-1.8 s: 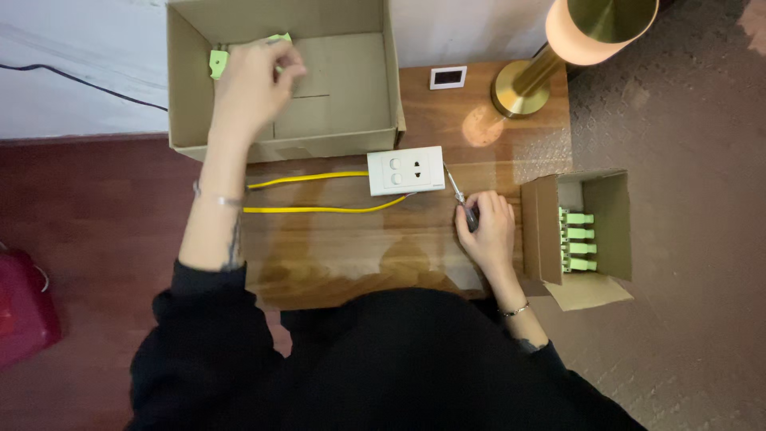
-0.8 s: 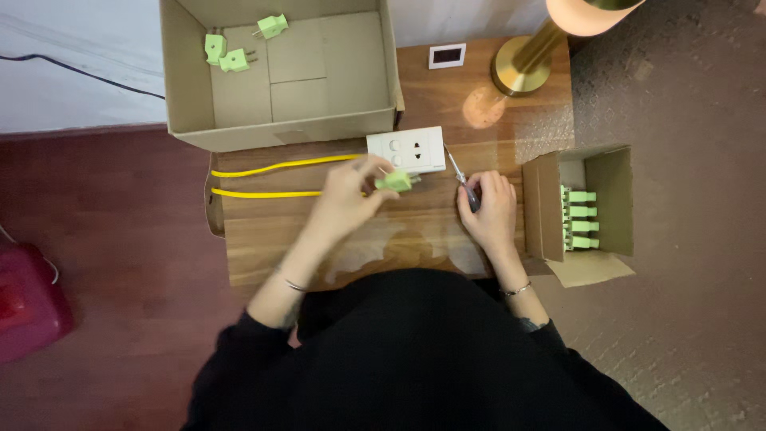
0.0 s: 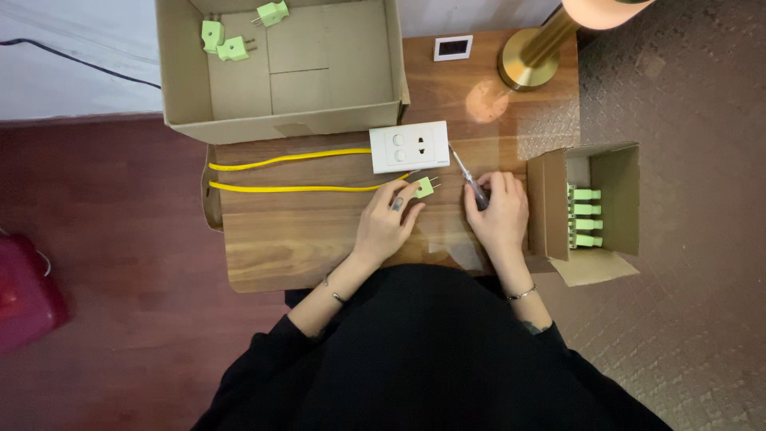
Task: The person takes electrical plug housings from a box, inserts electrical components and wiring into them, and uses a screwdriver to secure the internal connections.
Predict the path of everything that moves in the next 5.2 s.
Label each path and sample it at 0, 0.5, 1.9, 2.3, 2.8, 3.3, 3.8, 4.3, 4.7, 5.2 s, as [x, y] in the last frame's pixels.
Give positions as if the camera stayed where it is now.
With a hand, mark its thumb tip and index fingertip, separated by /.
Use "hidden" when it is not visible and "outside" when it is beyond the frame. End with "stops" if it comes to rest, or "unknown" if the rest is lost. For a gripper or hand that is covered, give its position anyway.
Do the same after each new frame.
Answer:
clear-handled screwdriver: [469, 178] [508, 190] [444, 177] [441, 180] [438, 183] [431, 193] [432, 193] [432, 184] [434, 192] [431, 184]
right hand: [469, 190]/[482, 186] [486, 188]/[499, 185] [426, 179]/[446, 174] [425, 183]/[445, 181] [421, 187]/[440, 186] [426, 194]/[419, 193] [420, 201]/[427, 183] [438, 187]/[417, 176] [417, 200]/[426, 185] [436, 191]/[420, 167]

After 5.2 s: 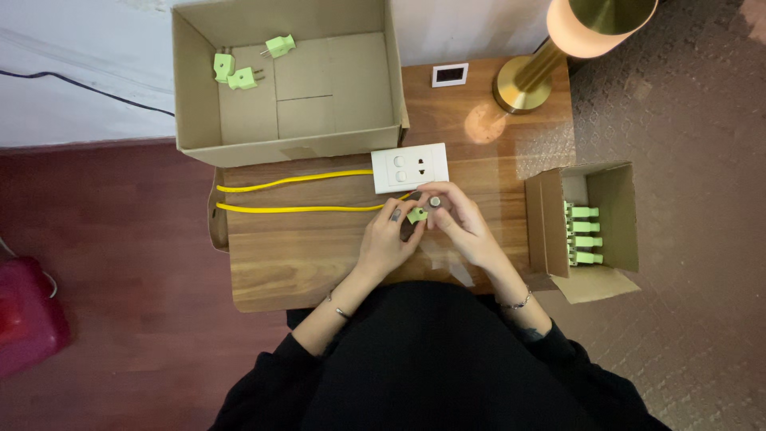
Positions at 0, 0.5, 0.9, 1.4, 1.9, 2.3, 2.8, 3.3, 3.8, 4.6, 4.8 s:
right hand: [437, 211]/[421, 188] [441, 207]/[424, 205] [428, 224]/[424, 197] [427, 214]/[421, 206] [420, 227]/[428, 204] [428, 215]/[420, 207] [420, 222]/[419, 192] [428, 211]/[422, 205] [415, 225]/[424, 200] [432, 207]/[418, 196] [431, 208]/[420, 198]

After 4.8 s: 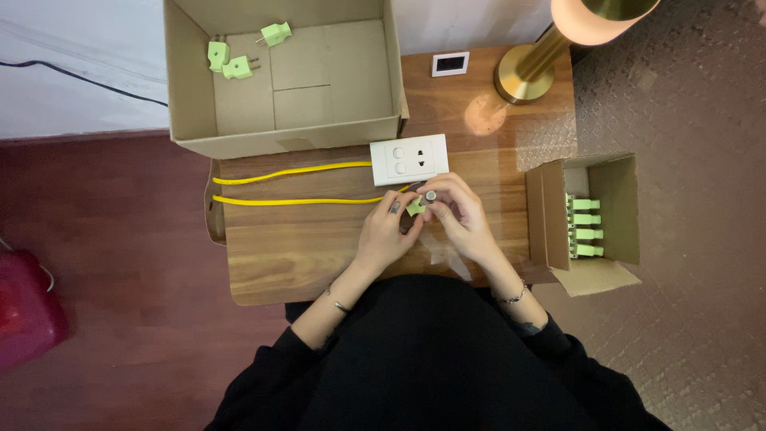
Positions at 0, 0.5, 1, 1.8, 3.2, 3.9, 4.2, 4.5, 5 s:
green plug cover: hidden hidden hidden hidden [420, 217] [434, 194] [431, 199] stops
clear-handled screwdriver: [429, 196] [486, 179] [476, 170] stops
left hand: [421, 218]/[418, 199] [422, 216]/[418, 198] [421, 216]/[418, 197] [419, 224]/[422, 202] [415, 233]/[414, 212] stops
right hand: [430, 201]/[419, 191] [484, 181]/[498, 177] [479, 189]/[482, 187] [442, 205]/[437, 200] [424, 227]/[425, 207] [446, 203]/[440, 190] [442, 204]/[433, 191] [442, 205]/[430, 194] [440, 204]/[429, 199]

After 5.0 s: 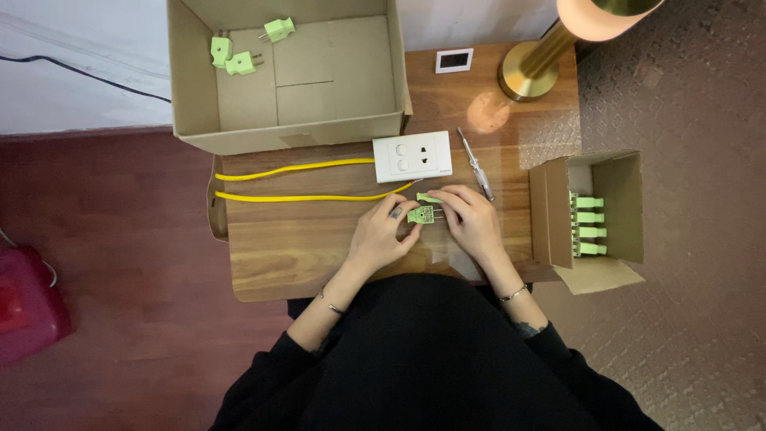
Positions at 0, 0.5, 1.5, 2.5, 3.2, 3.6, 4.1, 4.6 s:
green plug cover: [429, 199] [438, 192] [444, 190] stops
right hand: [442, 201]/[430, 196] [446, 199]/[439, 193] [439, 209]/[438, 209] [450, 207]/[449, 204] [438, 222]/[439, 217] [440, 220]/[441, 216] [446, 213]/[446, 210] [446, 212]/[445, 207]

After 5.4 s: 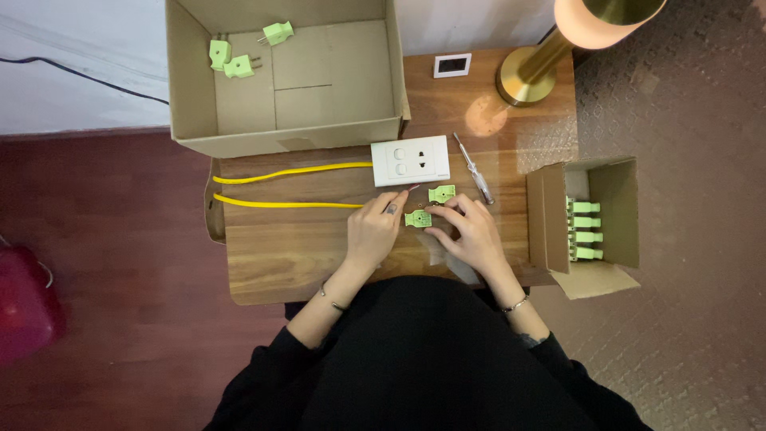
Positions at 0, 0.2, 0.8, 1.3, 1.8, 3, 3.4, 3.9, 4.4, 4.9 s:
left hand: [399, 203]/[406, 194] [403, 202]/[404, 198] [401, 224]/[403, 222] [399, 223]/[403, 225] [400, 221]/[404, 223] stops
right hand: [427, 229]/[429, 210] [427, 228]/[430, 209] [427, 229]/[430, 210] [428, 228]/[430, 210] [429, 227]/[430, 209] [446, 213]/[445, 210] [447, 215]/[447, 213] [442, 220]/[434, 222] [439, 219]/[433, 220] [450, 209]/[452, 210]

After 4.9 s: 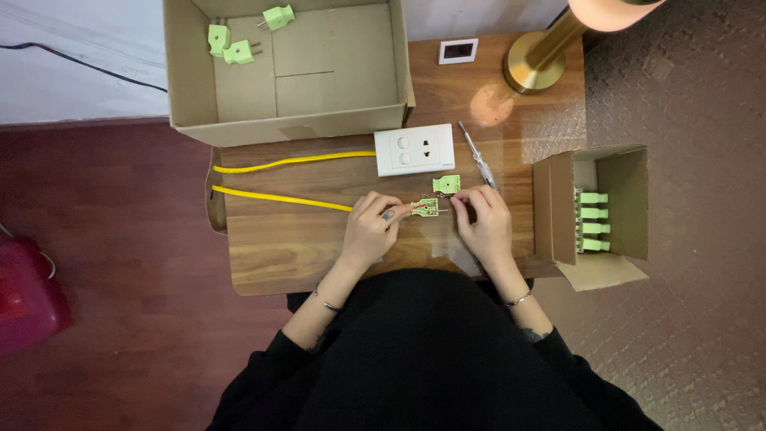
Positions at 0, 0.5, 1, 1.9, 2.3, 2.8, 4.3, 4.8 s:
green plug cover: [446, 184] [446, 184] [446, 184] [446, 184] [446, 184] [445, 185] [428, 206] [425, 208]
right hand: [454, 199]/[456, 200] [453, 200]/[453, 200] [444, 203]/[445, 203] [438, 207]/[438, 207] [439, 204]/[438, 202] [452, 194]/[449, 185] [431, 218]/[431, 197] [428, 217]/[427, 197]

